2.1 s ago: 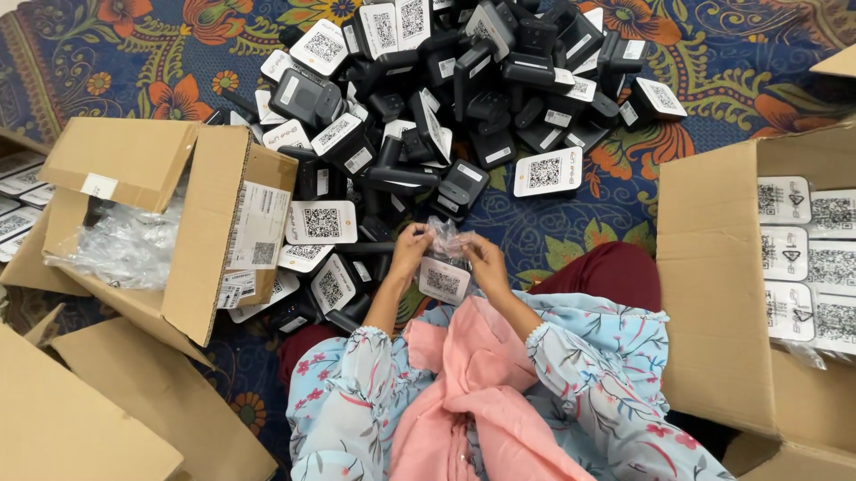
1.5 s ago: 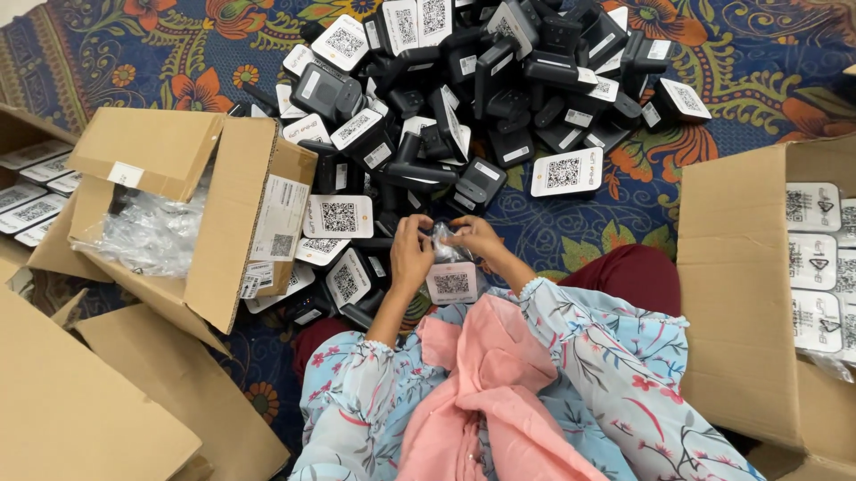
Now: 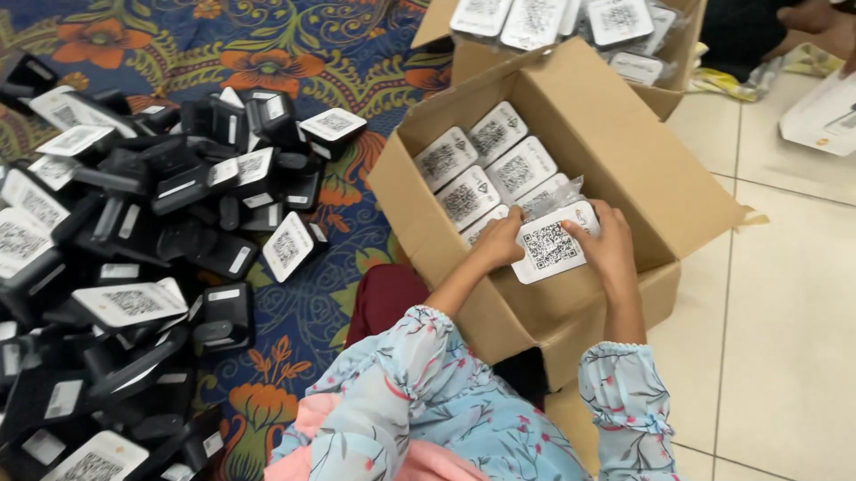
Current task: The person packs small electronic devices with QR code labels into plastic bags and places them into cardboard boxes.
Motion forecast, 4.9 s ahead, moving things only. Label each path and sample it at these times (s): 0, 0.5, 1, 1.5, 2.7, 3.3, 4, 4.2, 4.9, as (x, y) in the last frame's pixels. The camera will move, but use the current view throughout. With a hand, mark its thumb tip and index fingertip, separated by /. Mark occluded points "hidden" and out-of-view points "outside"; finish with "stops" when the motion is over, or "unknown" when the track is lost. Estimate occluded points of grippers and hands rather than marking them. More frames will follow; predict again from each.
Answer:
bagged QR code device: (555, 242) (571, 264) (566, 267) (547, 275) stops
clear plastic bag: hidden hidden hidden hidden outside outside outside (123, 459) (225, 392)
left hand: (517, 249)/(523, 217) (539, 260)/(542, 249) (538, 251)/(544, 238) (192, 308)/(180, 295) outside outside outside outside (201, 399)/(188, 388)
right hand: (565, 225)/(586, 205) (578, 244)/(593, 223) (574, 228)/(575, 215) (246, 289)/(239, 283) outside outside outside (205, 448)/(197, 445) (238, 346)/(266, 363)

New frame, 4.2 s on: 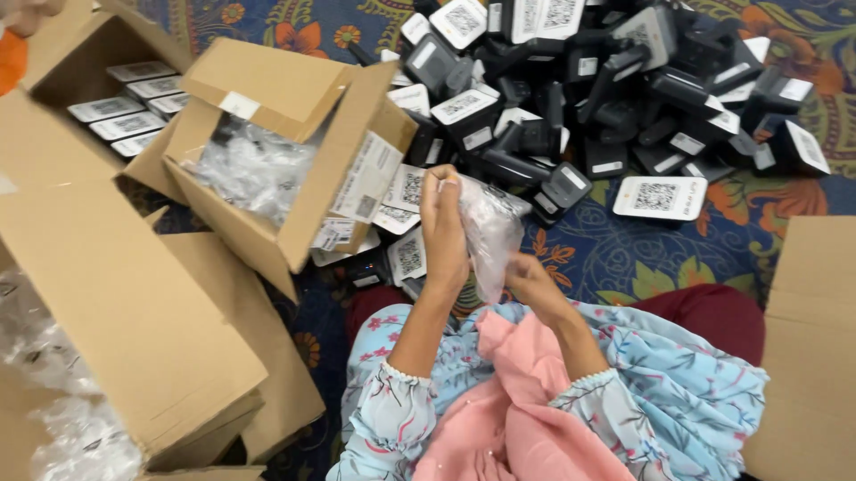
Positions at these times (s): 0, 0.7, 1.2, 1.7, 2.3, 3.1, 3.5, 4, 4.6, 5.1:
black device with white QR code face: (796, 147) (796, 147) (796, 147) (796, 147) (796, 147) (723, 186) (607, 217) (552, 229) (539, 243) (521, 263)
clear plastic bag: (490, 234) (563, 262) (557, 257) (533, 252) (625, 234) (589, 233) (527, 251) (473, 272) (481, 219) (534, 267)
left hand: (450, 179)/(458, 178) (580, 257)/(574, 240) (539, 260)/(528, 258) (556, 256)/(570, 238) (622, 219)/(645, 196) (587, 210)/(602, 191) (522, 230)/(568, 199) (489, 233)/(517, 202) (505, 268)/(529, 228) (572, 328)/(612, 282)
right hand: (495, 274)/(485, 265) (587, 241)/(576, 269) (584, 252)/(594, 274) (580, 252)/(594, 271) (717, 194)/(707, 199) (716, 204)/(745, 208) (652, 235)/(631, 232) (594, 251)/(568, 249) (562, 270)/(553, 263) (550, 285)/(542, 282)

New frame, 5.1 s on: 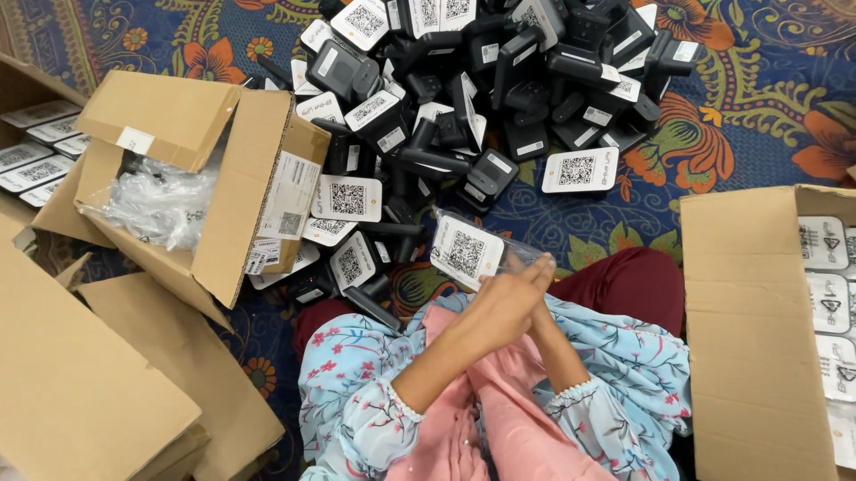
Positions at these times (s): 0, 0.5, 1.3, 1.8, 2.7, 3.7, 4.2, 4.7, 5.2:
black device with white QR code face: (467, 251) (481, 246) (477, 264) (476, 267) (477, 278) (477, 275) (612, 235) outside (793, 463)
clear plastic bag: (481, 253) (507, 263) (485, 261) (478, 255) (478, 265) (477, 272) (613, 241) outside (790, 462)
left hand: (517, 307)/(547, 258) (463, 215)/(441, 171) (447, 246)/(465, 262) (451, 239)/(460, 200) (464, 243)/(473, 243) (473, 264)/(463, 248) (551, 206)/(552, 210) (797, 417)/(839, 398) (735, 419)/(742, 412)
right hand: (504, 266)/(497, 264) (512, 275)/(508, 267) (488, 270)/(497, 240) (482, 232)/(477, 216) (493, 254)/(486, 248) (490, 242)/(483, 248) (651, 241)/(643, 233) outside (776, 455)/(799, 445)

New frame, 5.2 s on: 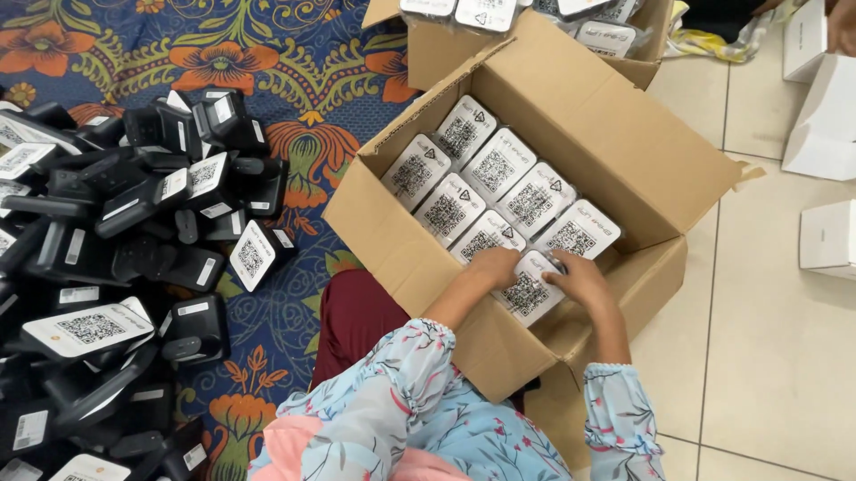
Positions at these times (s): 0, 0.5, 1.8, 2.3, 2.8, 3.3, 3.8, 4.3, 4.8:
black device with white QR code face: (530, 287) (415, 239) stops
clear plastic bag: (530, 287) (418, 238) stops
open cardboard box of bagged devices: (522, 214) (515, 215) (450, 201) (401, 185) (405, 183) (414, 186) (413, 184) (414, 186) (376, 190)
left hand: (509, 277)/(511, 266) (424, 274)/(429, 239) (388, 272)/(378, 273) (342, 227)/(317, 199) (280, 207)/(267, 169) (298, 194)/(287, 181) (297, 183)/(286, 168) (298, 176)/(296, 167) (252, 204)/(245, 209)
right hand: (539, 278)/(548, 254) (438, 300)/(452, 258) (413, 289)/(409, 276) (343, 273)/(335, 236) (347, 274)/(332, 257) (365, 274)/(361, 259) (366, 266)/(363, 253) (353, 261)/(349, 254) (328, 273)/(326, 266)

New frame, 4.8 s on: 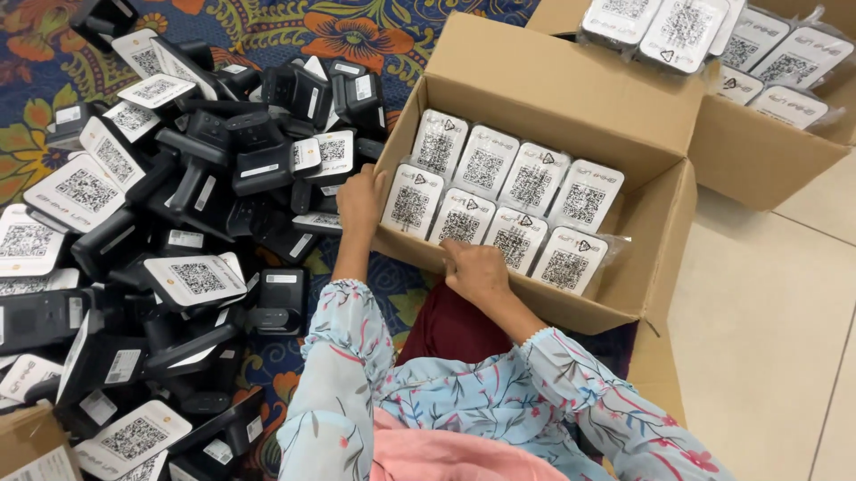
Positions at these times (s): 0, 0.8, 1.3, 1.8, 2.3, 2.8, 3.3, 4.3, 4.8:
clear plastic bag: hidden hidden outside outside (221, 374) (209, 343) (225, 378) (312, 356) (329, 352)
open cardboard box of bagged devices: (535, 194) (479, 209) stops
cardboard box of plastic bags: (33, 450) (33, 450) outside outside outside stops
left hand: (386, 173)/(374, 175) (33, 434)/outside outside outside (151, 434)/(169, 423) (185, 412)/(213, 407) (217, 399)/(180, 383) (283, 407)/(274, 380) (293, 358)/(289, 331)
right hand: (449, 259)/(449, 252) (107, 421)/(74, 384) outside outside (263, 340)/(264, 343) (284, 321)/(276, 306) (277, 365)/(251, 367) (325, 315)/(335, 304) (309, 325)/(300, 301)

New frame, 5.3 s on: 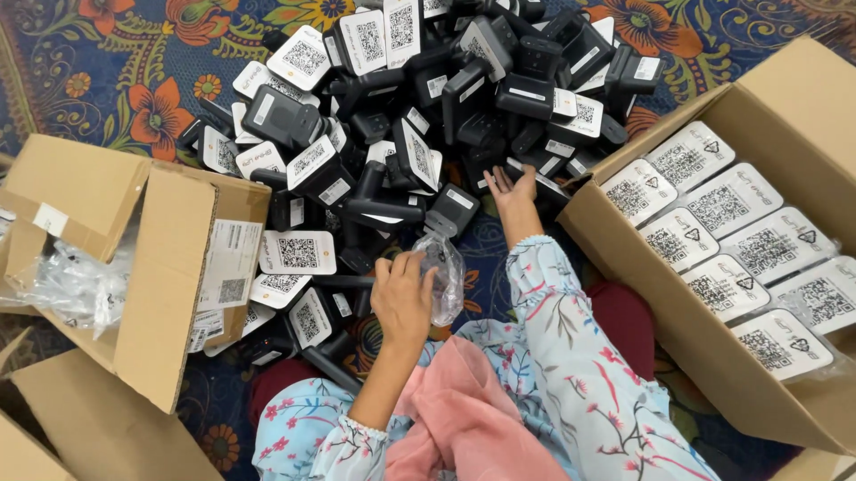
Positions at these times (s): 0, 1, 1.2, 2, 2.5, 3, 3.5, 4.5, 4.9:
black device with white QR code face: (535, 184) (466, 296) (434, 325) (399, 300) (418, 314) (441, 329) (451, 331) (455, 323) (454, 317)
clear plastic bag: (440, 277) (402, 331) (380, 271) (395, 291) (420, 302) (446, 311) (445, 306) (454, 304) (454, 310)
left hand: (430, 272)/(423, 252) (394, 290)/(416, 256) (383, 286)/(400, 256) (478, 318)/(494, 302) (458, 303)/(477, 286) (405, 335)/(413, 313) (382, 301)/(392, 284) (436, 278)/(426, 267) (455, 307)/(451, 286)
right hand: (524, 161)/(510, 168) (532, 266)/(503, 277) (493, 278)/(473, 284) (463, 317)/(466, 309) (458, 324)/(458, 315) (478, 334)/(476, 321) (488, 269)/(485, 265) (449, 277)/(454, 263) (465, 258)/(456, 270)

